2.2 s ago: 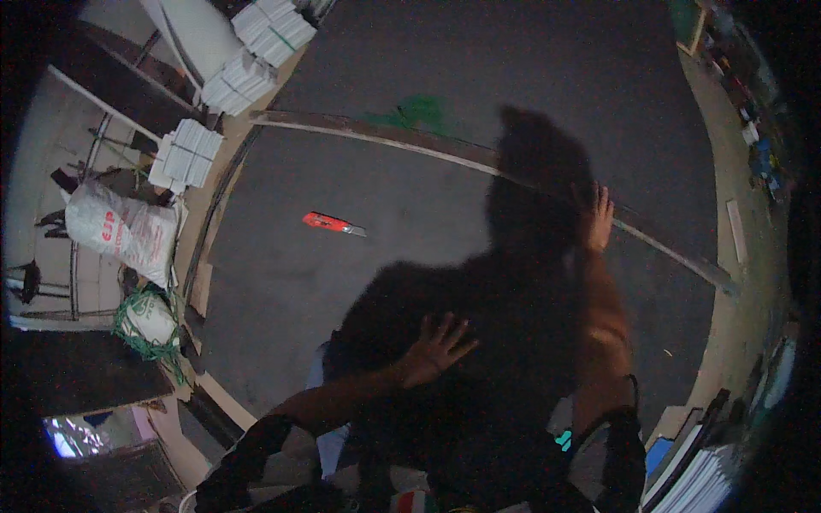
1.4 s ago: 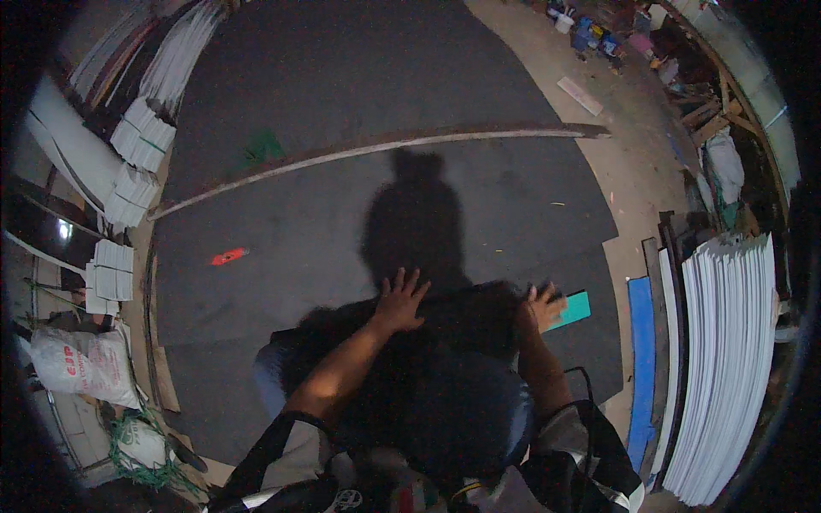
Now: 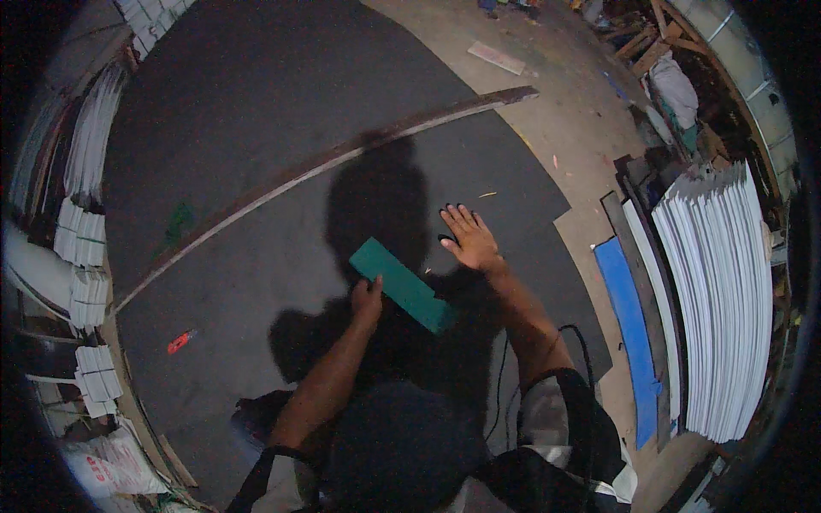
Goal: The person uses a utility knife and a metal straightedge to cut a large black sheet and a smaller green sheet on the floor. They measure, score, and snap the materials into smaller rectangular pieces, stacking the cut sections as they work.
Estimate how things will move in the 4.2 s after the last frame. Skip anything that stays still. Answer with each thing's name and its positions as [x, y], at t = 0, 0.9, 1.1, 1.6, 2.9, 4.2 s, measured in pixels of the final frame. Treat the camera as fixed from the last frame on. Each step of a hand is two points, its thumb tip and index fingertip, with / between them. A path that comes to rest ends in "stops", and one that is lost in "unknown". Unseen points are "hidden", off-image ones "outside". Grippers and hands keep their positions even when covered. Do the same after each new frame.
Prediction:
green rectangular template: [400, 285] [379, 321] [362, 334] [239, 346] [126, 393] [152, 378]
left hand: [381, 275]/[376, 284] [355, 308]/[354, 311] [337, 315]/[341, 317] [269, 308]/[273, 305] [172, 403]/[167, 416] [199, 413]/[200, 406]
right hand: [445, 240]/[444, 214] [403, 288]/[405, 262] [480, 260]/[503, 253] [318, 333]/[294, 282] [133, 353]/[132, 335] [161, 384]/[153, 358]

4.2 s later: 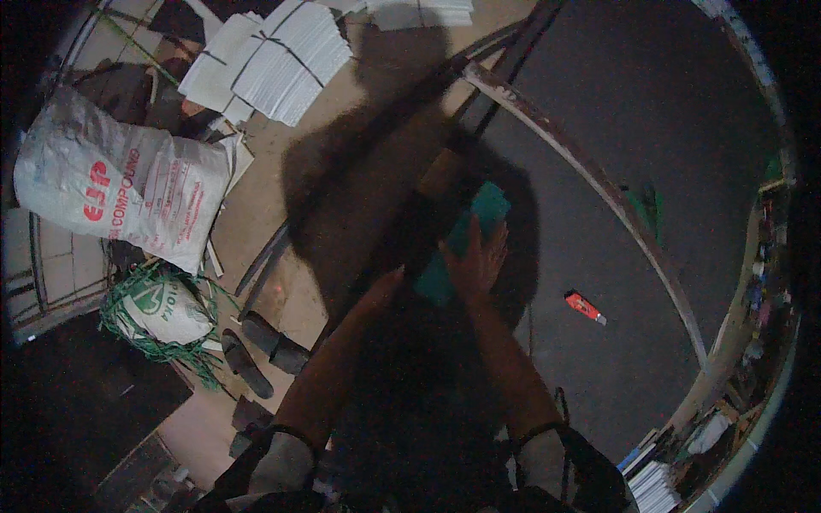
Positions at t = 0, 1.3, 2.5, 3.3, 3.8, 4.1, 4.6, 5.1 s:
green rectangular template: [459, 241] [446, 238] [442, 241] [435, 233] [429, 233] [441, 232] [433, 243] [424, 245]
left hand: [404, 281]/[402, 266] [419, 259]/[430, 252] [411, 247]/[428, 260] [414, 230]/[429, 242] [415, 246]/[425, 247] [429, 249]/[422, 240] [420, 262]/[421, 230] [413, 252]/[410, 224]
right hand: [441, 243]/[477, 214] [415, 293]/[443, 237] [409, 293]/[441, 242] [402, 296]/[428, 248] [395, 294]/[421, 246] [407, 291]/[435, 245] [428, 248]/[460, 204] [424, 224]/[456, 188]

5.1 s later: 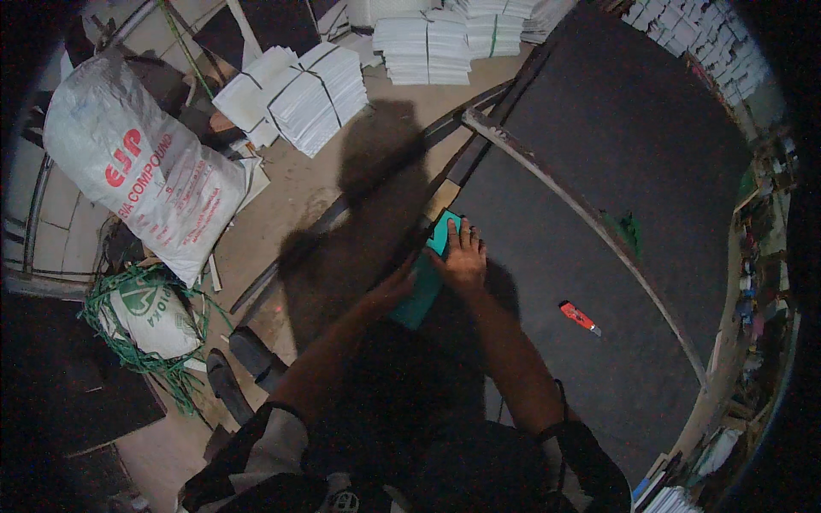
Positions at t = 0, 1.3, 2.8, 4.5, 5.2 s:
green rectangular template: [426, 272] [442, 281] [443, 270] [445, 303] [440, 309]
red utility knife: [580, 318] [580, 318] [470, 218] [484, 233] [471, 221]
left hand: [416, 277]/[412, 254] [463, 228]/[448, 236] [450, 235]/[436, 236] [472, 288]/[437, 243] [473, 289]/[439, 242]
right hand: [426, 250]/[456, 219] [462, 251]/[473, 227] [484, 229]/[471, 213] [490, 254]/[485, 237] [485, 236]/[472, 216]

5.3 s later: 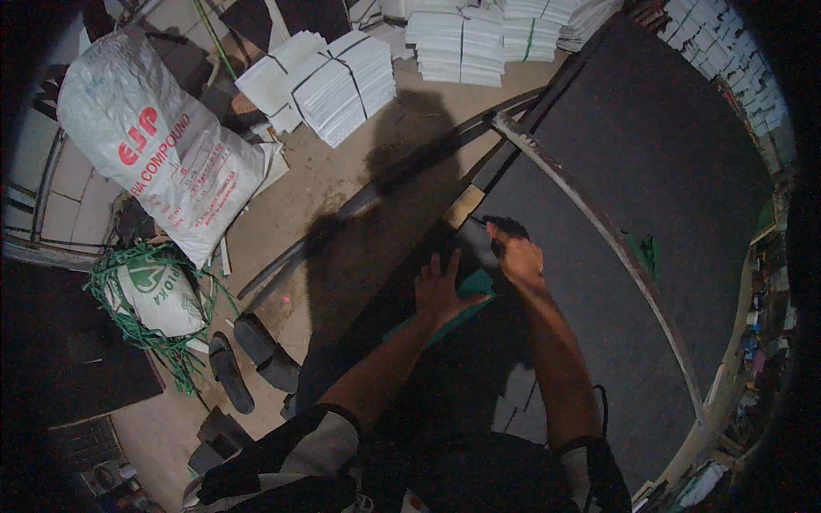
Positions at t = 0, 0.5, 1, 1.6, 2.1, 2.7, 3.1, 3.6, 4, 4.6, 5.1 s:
green rectangular template: [449, 318] [451, 317] [440, 305] [602, 378] hidden hidden hidden hidden [715, 471] [673, 457] [651, 454]
red utility knife: [491, 232] [492, 235] [513, 262] [708, 377] hidden hidden hidden hidden hidden [656, 493] [637, 482]
left hand: [484, 300]/[454, 248] [483, 297]/[452, 249] [490, 286]/[473, 269] [558, 374]/[526, 344] unknown
right hand: [504, 245]/[490, 225] [508, 250]/[492, 229] [501, 277]/[501, 272] [666, 375]/[661, 379] unknown

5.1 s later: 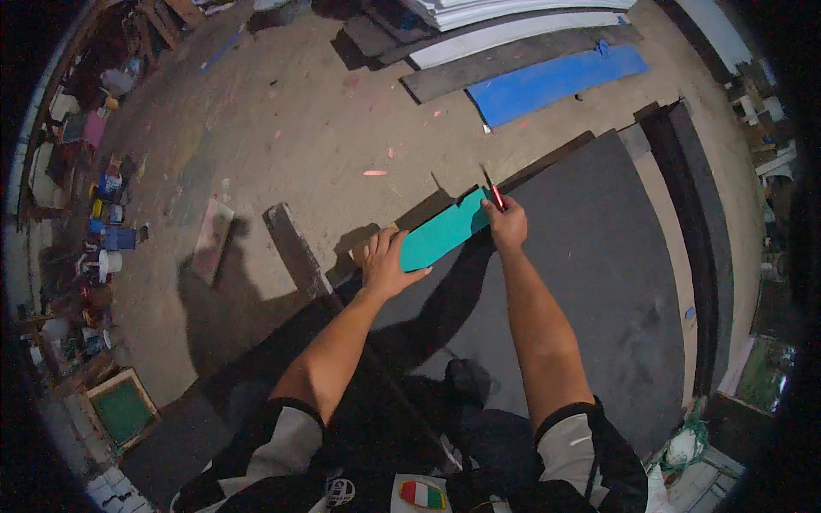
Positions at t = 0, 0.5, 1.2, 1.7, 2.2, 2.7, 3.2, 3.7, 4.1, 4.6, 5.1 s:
green rectangular template: [444, 232] [442, 231] [442, 230] [442, 232] [443, 230] [441, 228] [439, 229] [439, 229] [440, 229] [456, 248] [505, 285]
red utility knife: [495, 194] [487, 191] [488, 186] [491, 186] [505, 196] [395, 281] [387, 273] [385, 273] [386, 274] [493, 293] [558, 291]
left hand: [426, 271]/[405, 230] [425, 267]/[402, 230] [425, 266]/[403, 230] [433, 262]/[409, 224] [441, 244]/[429, 228] [444, 244]/[432, 227] [444, 244]/[432, 228] [443, 244]/[433, 228] [442, 243]/[433, 227] [449, 268]/[445, 226] [492, 297]/[513, 258]
right hand: [484, 202]/[499, 201] [481, 198]/[493, 196] [481, 196]/[491, 199] [482, 196]/[495, 198] [494, 211]/[505, 206] [412, 312]/[398, 277] [401, 303]/[391, 267] [392, 294]/[388, 263] [392, 295]/[390, 264] [499, 312]/[502, 299] [541, 297]/[549, 297]

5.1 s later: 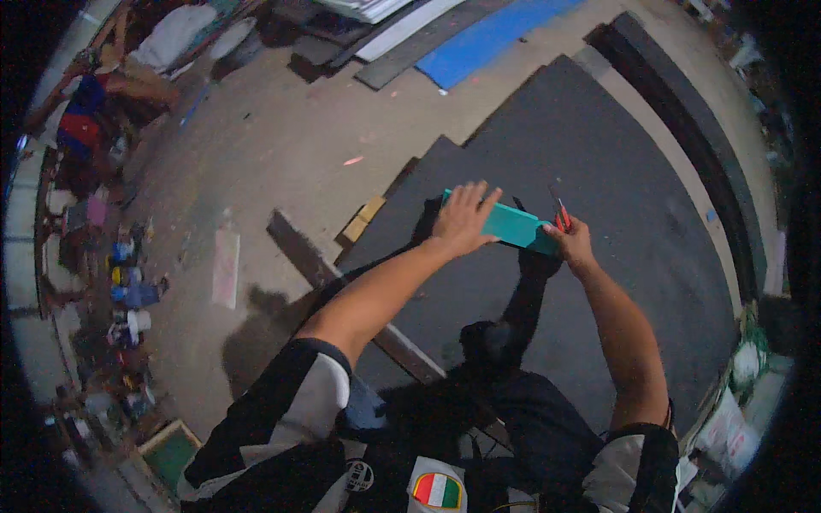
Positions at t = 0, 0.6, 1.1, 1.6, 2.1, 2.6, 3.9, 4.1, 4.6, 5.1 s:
green rectangular template: [505, 224] [570, 196] stops
red utility knife: [562, 215] [644, 252] [679, 325] [599, 379] [539, 456] [576, 424] [586, 419] [586, 419] [584, 429] [592, 428]
long metal straightedge: [404, 353] [404, 353] [404, 353] [404, 353] [510, 429] [563, 398] [545, 389] [546, 389] [554, 394] [567, 403]
left hand: [495, 240]/[501, 193] [551, 276]/[549, 240] [620, 364]/[629, 328] [549, 404]/[554, 378] [474, 421]/[495, 402] [511, 375]/[528, 354] [529, 385]/[543, 363] [529, 385]/[543, 363] [530, 390]/[547, 366] [512, 384]/[532, 361]
right hand: [546, 226]/[555, 226] [636, 257]/[639, 258] [666, 335]/[671, 332] [593, 386]/[597, 385] [535, 463]/[551, 449] [580, 426]/[592, 412] [587, 426]/[602, 410] [587, 425]/[603, 410] [582, 434]/[598, 418] [588, 435]/[606, 420]

